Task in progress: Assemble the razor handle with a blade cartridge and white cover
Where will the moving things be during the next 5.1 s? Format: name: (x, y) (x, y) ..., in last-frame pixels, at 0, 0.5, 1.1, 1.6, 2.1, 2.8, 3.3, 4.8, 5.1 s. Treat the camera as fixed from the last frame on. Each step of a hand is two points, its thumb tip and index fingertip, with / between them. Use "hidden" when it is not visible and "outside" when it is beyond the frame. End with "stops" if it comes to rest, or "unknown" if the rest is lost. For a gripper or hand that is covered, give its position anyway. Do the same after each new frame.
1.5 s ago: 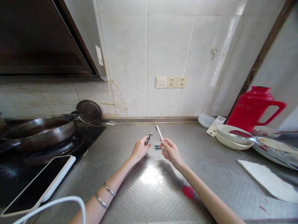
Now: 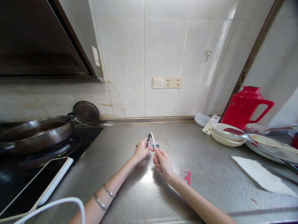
white toothbrush: (156, 149) (156, 148) (155, 150) (156, 149) (156, 151) (157, 151) (166, 146) (159, 148) (160, 149)
left hand: (153, 146)/(151, 144) (153, 147)/(151, 145) (151, 147)/(151, 145) (152, 147)/(151, 144) (154, 149)/(152, 146) (153, 149)/(152, 144) (150, 139)/(154, 142) (154, 141)/(155, 145) (154, 141)/(154, 144)
right hand: (156, 147)/(153, 151) (155, 148)/(153, 152) (154, 147)/(153, 152) (155, 147)/(153, 151) (155, 148)/(153, 152) (156, 149)/(154, 153) (165, 145)/(161, 146) (160, 152)/(159, 142) (161, 152)/(160, 142)

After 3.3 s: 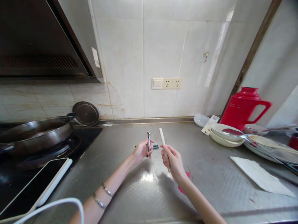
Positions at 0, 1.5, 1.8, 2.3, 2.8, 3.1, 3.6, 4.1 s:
white toothbrush: (165, 147) (159, 149) (159, 149) (158, 153) (155, 155) (157, 151) (157, 155) (161, 151)
left hand: (150, 139)/(154, 142) (153, 141)/(154, 145) (154, 142)/(154, 145) (153, 142)/(152, 144) (154, 143)/(153, 145) (155, 144)/(154, 145) stops
right hand: (164, 145)/(161, 146) (160, 152)/(159, 143) (160, 153)/(159, 143) (160, 156)/(159, 146) (157, 158)/(156, 147) (158, 157)/(158, 146) (158, 159)/(158, 147) (161, 157)/(161, 145)

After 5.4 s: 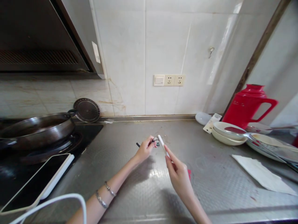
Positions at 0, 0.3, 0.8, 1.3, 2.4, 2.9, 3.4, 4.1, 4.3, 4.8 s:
black and silver razor handle: (152, 141) (152, 141) (152, 141) (150, 145) (149, 147) (149, 148) (149, 148) (150, 149) (150, 149) (149, 145)
white toothbrush: (166, 151) (164, 153) (158, 157) (163, 128) (161, 137) (161, 137) (164, 137) (163, 137) (162, 137) (159, 142)
right hand: (165, 160)/(163, 147) (164, 161)/(163, 148) (161, 163)/(157, 151) (163, 131)/(159, 127) (159, 137)/(155, 135) (159, 137)/(155, 135) (160, 137)/(157, 135) (160, 137)/(156, 135) (160, 137)/(156, 135) (155, 134)/(155, 137)

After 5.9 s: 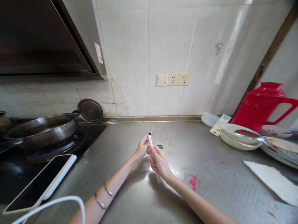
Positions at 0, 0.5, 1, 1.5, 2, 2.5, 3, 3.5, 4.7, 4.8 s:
black and silver razor handle: (149, 142) (149, 143) (152, 143) (152, 145) (153, 145) (152, 147) (156, 153) (156, 154) (142, 138) (143, 139)
white toothbrush: (154, 156) (155, 150) (171, 144) (168, 148) (167, 148) (171, 138) (167, 140) (167, 141) (158, 153) (155, 158)
left hand: (155, 141)/(152, 141) (155, 141)/(155, 141) (157, 146)/(157, 145) (158, 148)/(158, 145) (158, 149)/(159, 147) (157, 143)/(154, 143) (159, 148)/(160, 148) (160, 150)/(160, 149) (146, 134)/(145, 135) (147, 135)/(145, 135)
right hand: (153, 144)/(151, 151) (153, 143)/(151, 150) (168, 144)/(169, 149) (167, 148)/(168, 151) (165, 148)/(166, 152) (169, 138)/(168, 141) (164, 140)/(163, 143) (164, 140)/(164, 144) (157, 144)/(159, 148) (154, 147)/(155, 149)

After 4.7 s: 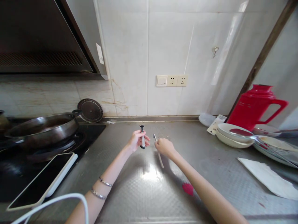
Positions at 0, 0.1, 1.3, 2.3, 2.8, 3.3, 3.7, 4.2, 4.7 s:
black and silver razor handle: (142, 137) (143, 137) (149, 134) (150, 135) (146, 132) (146, 132) (145, 131) (152, 130) (154, 132)
white toothbrush: (158, 151) (155, 155) (151, 155) stops
dark razor blade cartridge: (159, 144) (159, 144) (159, 144) (158, 142) (157, 128) (155, 127) (154, 125) (155, 121) (154, 121)
left hand: (146, 133)/(145, 134) (147, 134)/(145, 134) (154, 131)/(151, 131) (155, 133)/(153, 132) (152, 128)/(151, 129) (152, 126)/(151, 129) (151, 126)/(151, 128) (155, 129)/(155, 129) (158, 132)/(157, 132)
right hand: (156, 143)/(158, 146) (154, 145)/(155, 148) (160, 143)/(158, 144) (161, 143)/(159, 144) (159, 131)/(157, 133) (157, 130)/(154, 129) (157, 128)/(154, 126) (158, 124)/(156, 122) (158, 124)/(155, 122)

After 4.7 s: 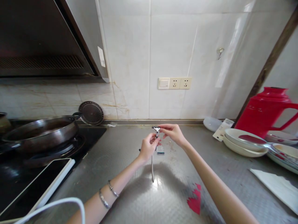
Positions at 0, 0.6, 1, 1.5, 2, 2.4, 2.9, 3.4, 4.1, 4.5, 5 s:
left hand: (160, 138)/(159, 137) (160, 139)/(159, 137) (160, 139)/(159, 138) (161, 139)/(160, 139) (161, 140)/(160, 139) (161, 139)/(160, 139) (162, 139)/(161, 138) (156, 134)/(159, 140) (153, 133)/(154, 141) stops

